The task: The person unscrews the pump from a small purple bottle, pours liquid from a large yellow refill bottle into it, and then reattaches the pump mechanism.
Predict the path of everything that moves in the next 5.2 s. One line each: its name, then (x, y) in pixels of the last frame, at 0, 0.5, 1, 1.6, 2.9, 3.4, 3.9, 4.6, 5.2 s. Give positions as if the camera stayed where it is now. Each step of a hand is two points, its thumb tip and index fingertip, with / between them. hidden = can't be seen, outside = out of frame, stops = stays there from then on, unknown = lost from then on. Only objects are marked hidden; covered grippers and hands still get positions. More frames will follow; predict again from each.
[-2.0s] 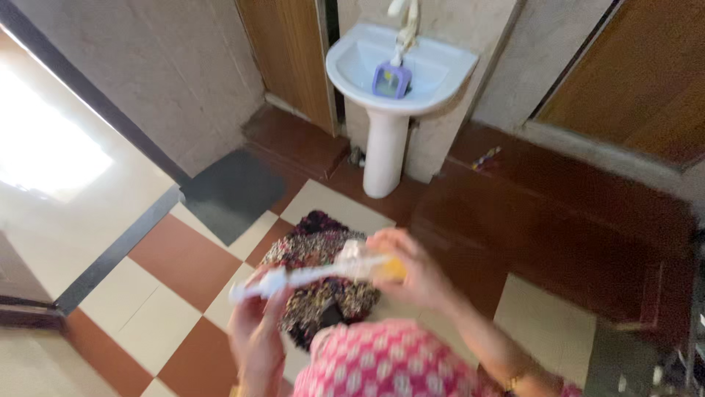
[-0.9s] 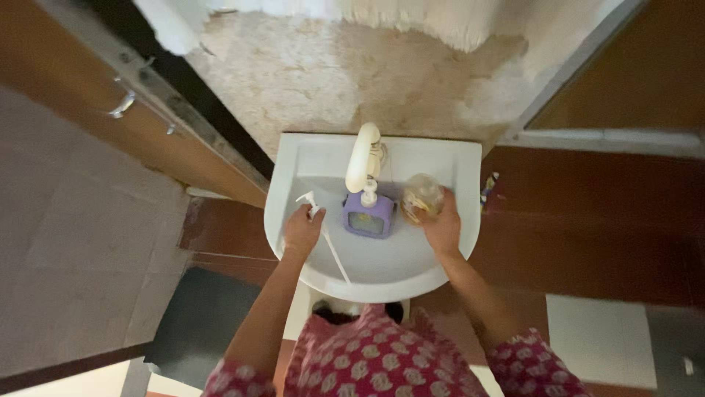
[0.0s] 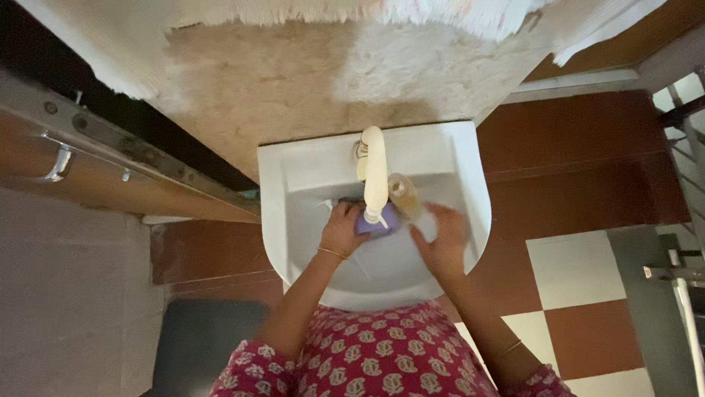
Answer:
small purple bottle: (377, 223) (362, 235) (373, 233) (368, 228) (382, 224) (376, 227) (374, 244) (366, 272) (365, 274)
large yellow refill bottle: (405, 197) (405, 197) (405, 197) (405, 197) (405, 197) (399, 197) (450, 194) (459, 193) (464, 193)
short white dispenser pump: (374, 216) (366, 230) (374, 227) (373, 222) (403, 286) (384, 254) hidden hidden hidden
left hand: (367, 236)/(363, 203) (362, 241)/(366, 213) (368, 242)/(365, 213) (363, 243)/(367, 201) (368, 242)/(370, 207) (365, 241)/(363, 211) (374, 257)/(368, 222) (376, 269)/(367, 229) (377, 270)/(368, 231)
right hand: (411, 228)/(427, 203) (372, 236)/(370, 222) (370, 248)/(385, 221) (373, 234)/(374, 209) (418, 293)/(400, 272) (397, 211)/(405, 176) (440, 230)/(430, 205) (441, 231)/(422, 217) (437, 230)/(419, 223)

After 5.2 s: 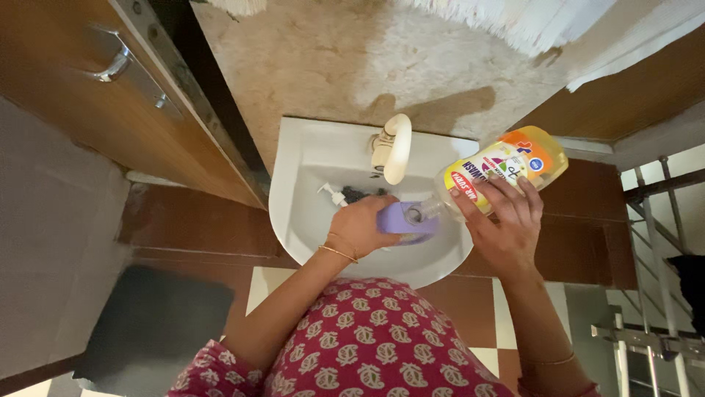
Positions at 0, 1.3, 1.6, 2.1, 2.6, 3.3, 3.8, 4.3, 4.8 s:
large yellow refill bottle: (501, 172) (513, 162) (518, 158) (511, 153) (518, 149) (523, 140) (525, 137) stops

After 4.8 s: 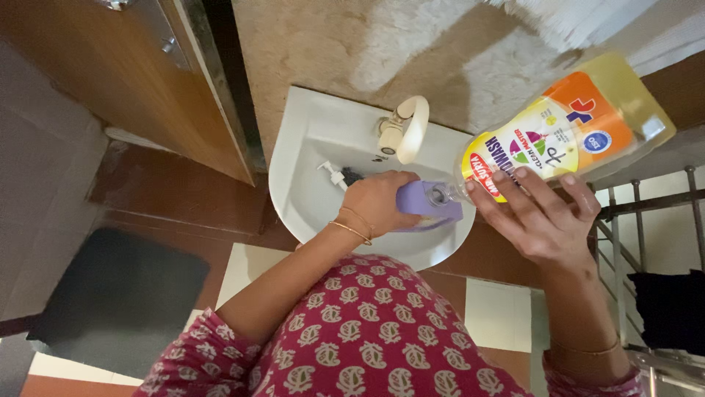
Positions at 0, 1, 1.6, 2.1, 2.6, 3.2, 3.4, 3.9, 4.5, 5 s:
small purple bottle: (428, 202) (430, 200) (434, 200) (435, 200) (436, 200) (438, 201) (438, 199) (441, 199) stops
large yellow refill bottle: (562, 132) (573, 129) (572, 127) (574, 127) (572, 127) (558, 128) (558, 125) (539, 143) (556, 137) (568, 128)
left hand: (418, 219)/(414, 180) (419, 216)/(417, 179) (425, 217)/(421, 177) (426, 217)/(423, 178) (428, 217)/(423, 177) (432, 220)/(430, 182) (432, 218)/(430, 179) stops
right hand: (486, 198)/(473, 185) (493, 194)/(482, 186) (491, 193)/(480, 185) (493, 192)/(482, 186) (492, 193)/(483, 188) (481, 197)/(470, 186) (483, 195)/(473, 184) (518, 181)/(529, 159) (523, 177)/(520, 168) (532, 173)/(523, 163)

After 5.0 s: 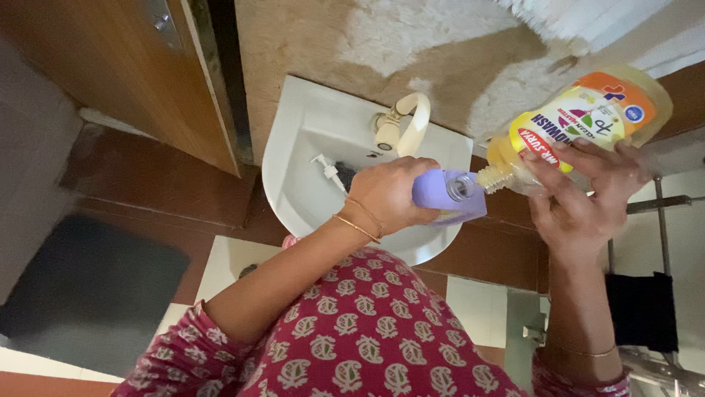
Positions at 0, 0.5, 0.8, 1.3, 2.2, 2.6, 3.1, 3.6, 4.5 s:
small purple bottle: (449, 194) (449, 193) (451, 193) (457, 191) (470, 188) (472, 188) (474, 189) (478, 189) (482, 188)
large yellow refill bottle: (576, 130) (590, 124) (592, 124) (605, 120) (629, 111) (635, 109) (643, 107) (623, 110) (627, 116)
left hand: (439, 210)/(437, 173) (439, 209)/(435, 175) (441, 214)/(438, 173) (447, 208)/(445, 167) (456, 210)/(455, 161) (459, 207)/(459, 160) (458, 207)/(460, 158) (462, 209)/(463, 159) (467, 208)/(466, 157)
right hand: (535, 174)/(530, 163) (547, 176)/(536, 161) (546, 169)/(532, 161) (546, 171)/(533, 162) (574, 156)/(551, 150) (579, 154)/(563, 151) (579, 154)/(567, 153) (551, 163)/(542, 167) (560, 163)/(546, 159)

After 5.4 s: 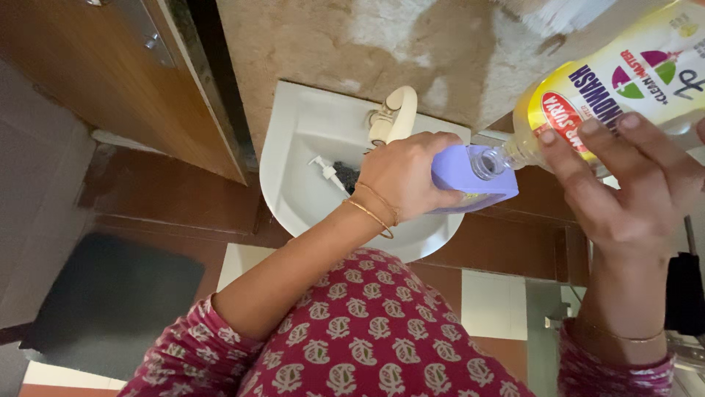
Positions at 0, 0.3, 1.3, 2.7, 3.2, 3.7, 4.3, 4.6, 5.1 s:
large yellow refill bottle: (625, 93) (625, 94) (618, 95) (627, 93) (634, 94) (636, 93) (636, 91) (633, 93) (606, 92)
right hand: (566, 155)/(544, 147) (566, 147)/(546, 146) (537, 151)/(532, 149) (586, 139)/(560, 139) (602, 148)/(578, 142) (606, 144)/(578, 136) (603, 140)/(582, 132) (604, 148)/(573, 137) (557, 140)/(540, 139)

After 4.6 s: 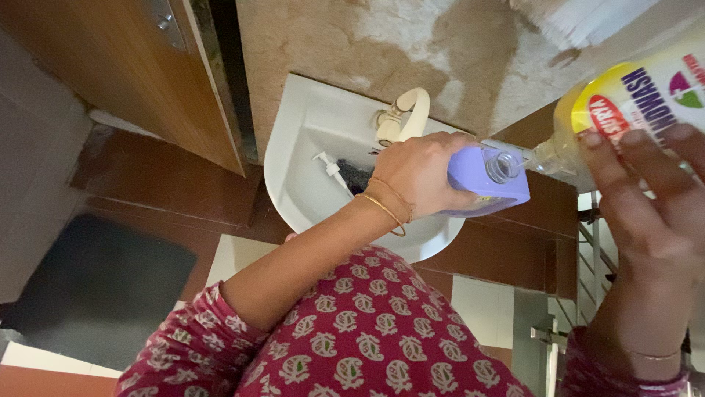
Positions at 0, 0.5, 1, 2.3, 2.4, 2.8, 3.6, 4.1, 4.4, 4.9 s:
large yellow refill bottle: (650, 108) (623, 105) (631, 104) (635, 111) (636, 111) (637, 111) (627, 110) (619, 101) (615, 100) (631, 106)
right hand: (616, 160)/(588, 147) (571, 149)/(555, 147) (589, 146)/(571, 137) (609, 154)/(589, 138) (610, 156)/(592, 139) (617, 165)/(594, 142) (607, 168)/(583, 135) (605, 165)/(571, 137) (598, 149)/(568, 133) (619, 168)/(597, 132)

